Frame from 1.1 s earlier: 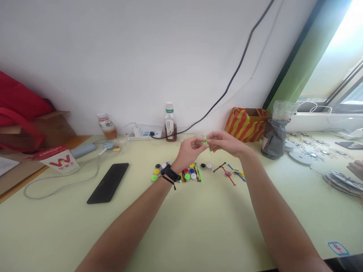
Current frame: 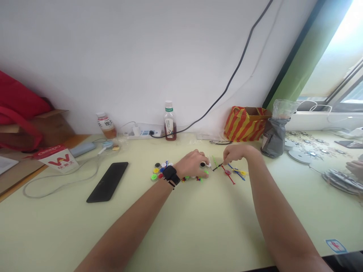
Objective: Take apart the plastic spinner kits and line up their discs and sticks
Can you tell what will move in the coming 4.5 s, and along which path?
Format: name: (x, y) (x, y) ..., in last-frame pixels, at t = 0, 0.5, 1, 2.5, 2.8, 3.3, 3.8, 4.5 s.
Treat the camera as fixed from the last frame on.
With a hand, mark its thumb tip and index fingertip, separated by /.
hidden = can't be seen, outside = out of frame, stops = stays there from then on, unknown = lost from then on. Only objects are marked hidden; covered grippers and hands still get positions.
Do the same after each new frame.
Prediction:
red plastic disc: (227, 172) (229, 170) (207, 148) (211, 176) (210, 172) stops
red plastic stick: (229, 175) (229, 170) (208, 146) hidden hidden hidden hidden hidden
blue plastic disc: (236, 171) (236, 171) (236, 171) (236, 171) (236, 171) (236, 171) (233, 164) (208, 145)
blue plastic stick: (237, 172) (237, 172) (237, 172) (237, 172) (237, 172) (237, 172) (234, 165) (209, 148)
left hand: (208, 177)/(209, 168) (209, 172)/(207, 164) (211, 152)/(214, 146) (215, 182)/(216, 168) (215, 176)/(214, 167) (213, 171)/(211, 166) (207, 173)/(207, 164) (212, 150)/(216, 144)
right hand: (225, 167)/(227, 163) (230, 171)/(232, 167) (207, 150)/(210, 150) (213, 165)/(215, 153) (215, 168)/(211, 156) (237, 172)/(237, 165) (236, 167)/(236, 164) (208, 148)/(210, 147)

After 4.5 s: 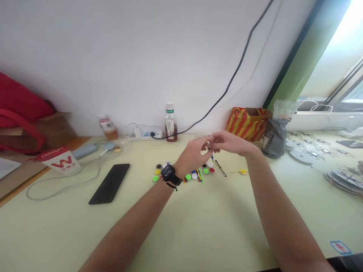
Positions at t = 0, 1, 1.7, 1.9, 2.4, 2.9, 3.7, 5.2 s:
blue plastic disc: (209, 146) (215, 173) (205, 175) stops
blue plastic stick: (210, 149) hidden (221, 167) stops
yellow plastic disc: (243, 172) (243, 172) (242, 169) (235, 158) (209, 147) (212, 158) hidden (210, 175)
yellow plastic stick: (241, 172) (241, 172) (238, 168) (235, 158) (209, 144) (214, 147) (220, 169) (214, 177)
left hand: (213, 150)/(217, 145) (217, 179)/(218, 176) (207, 180)/(211, 174) (212, 169)/(213, 162) (216, 151)/(219, 148) (217, 162)/(214, 162) unknown
right hand: (209, 149)/(211, 148) (224, 160)/(220, 156) (245, 174)/(242, 169) (235, 163)/(234, 160) (211, 150)/(211, 147) (219, 154)/(215, 152) (215, 169)/(216, 164) (213, 168)/(210, 167)

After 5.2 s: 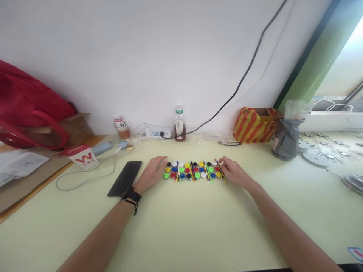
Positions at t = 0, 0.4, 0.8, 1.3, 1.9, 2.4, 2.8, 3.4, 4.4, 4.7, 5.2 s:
red plastic stick: (219, 165) (222, 167) (222, 167) (222, 165) (222, 161) (226, 168) (226, 168) (226, 168) (226, 171) stops
left hand: (166, 162)/(168, 158) (163, 162)/(167, 159) (162, 166)/(166, 160) (162, 165)/(166, 160) (163, 165)/(166, 160) (163, 166)/(167, 160) (163, 166)/(167, 160) (163, 166)/(166, 160) (139, 150)/(155, 150) (145, 152)/(156, 153) (157, 153)/(157, 165)
right hand: (222, 167)/(219, 166) (231, 162)/(228, 160) (228, 162)/(228, 163) (221, 166)/(223, 169) (225, 164)/(226, 166) (222, 169)/(228, 173) (223, 171)/(228, 175) (225, 164)/(230, 170) (238, 149)/(226, 151) (241, 151)/(230, 152) (220, 165)/(222, 168)

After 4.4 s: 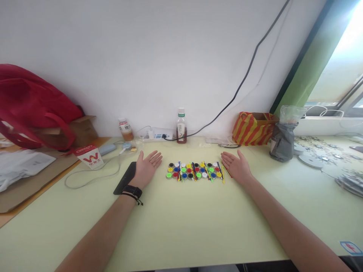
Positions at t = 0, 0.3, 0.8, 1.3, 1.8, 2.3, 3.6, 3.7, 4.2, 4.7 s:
yellow plastic disc: (219, 175) (219, 175) (219, 175) (219, 175) (220, 169) (200, 190) (198, 191) (197, 188) (198, 186) (198, 185)
yellow plastic stick: (222, 175) (222, 175) (222, 175) (222, 175) (222, 175) hidden (219, 172) (214, 176) (204, 180) (200, 185)
left hand: (143, 150)/(157, 151) (148, 153)/(158, 154) (161, 153)/(160, 165) (173, 160)/(165, 173) (175, 168)/(171, 183) (198, 194)/(201, 189) (202, 199)/(201, 192) (201, 197)/(201, 188) (202, 193)/(203, 184) (198, 188)/(204, 184)
right hand: (237, 150)/(225, 152) (240, 152)/(230, 154) (220, 165)/(221, 168) (221, 177)/(218, 175) (220, 169)/(221, 171) (208, 184)/(206, 184) (217, 170)/(217, 171) (214, 174)/(213, 174) (201, 184)/(203, 188) (204, 187)/(207, 188)

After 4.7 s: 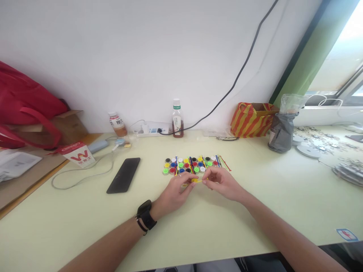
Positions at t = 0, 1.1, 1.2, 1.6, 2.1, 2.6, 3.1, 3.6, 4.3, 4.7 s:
yellow plastic disc: (196, 181) (196, 180) (197, 180) (197, 182) (196, 182) (199, 184) (199, 183) (236, 156) (241, 162) (241, 162)
yellow plastic stick: (197, 181) (198, 186) (198, 185) (198, 186) (197, 183) (200, 180) (201, 180) (220, 171) (241, 162) (241, 162)
left hand: (196, 184)/(202, 180) (196, 182)/(195, 178) (196, 182)/(195, 178) (197, 185)/(196, 180) (196, 182)/(195, 179) (198, 187)/(196, 182) (199, 188)/(196, 183) (200, 190)/(199, 190) (200, 194)/(200, 195) (200, 193)/(200, 194)
right hand: (202, 182)/(205, 184) (205, 181)/(204, 179) (205, 180)/(217, 194) (199, 185)/(201, 183) (204, 180)/(207, 191) (198, 185)/(200, 188) (200, 185)/(201, 185) (238, 157)/(237, 158) (216, 170)/(211, 169) (217, 170)/(214, 170)

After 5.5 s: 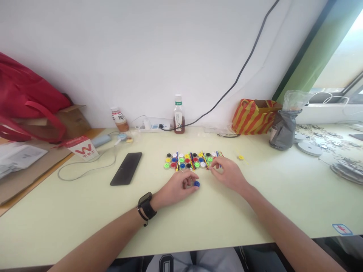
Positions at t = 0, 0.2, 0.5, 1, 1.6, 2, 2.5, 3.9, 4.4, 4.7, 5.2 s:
blue plastic stick: (219, 159) (219, 159) (219, 159) (220, 161) (223, 161) (200, 177) (196, 181) stops
left hand: (200, 189)/(199, 182) (199, 190)/(200, 184) (199, 191)/(200, 185) (199, 191)/(200, 187) (199, 193)/(201, 182) (200, 192)/(200, 174) (196, 183)/(197, 181) (194, 180)/(197, 179) (195, 188)/(197, 186) (196, 187)/(198, 179) (190, 174)/(192, 168)
right hand: (212, 169)/(214, 171) (222, 166)/(221, 167) (225, 168)/(223, 168) (224, 161)/(220, 161) (223, 155)/(223, 157) (205, 176)/(208, 179) (203, 183)/(203, 183) (201, 179)/(203, 180) (200, 179)/(205, 180) (203, 175)/(201, 172) (204, 173)/(213, 181)

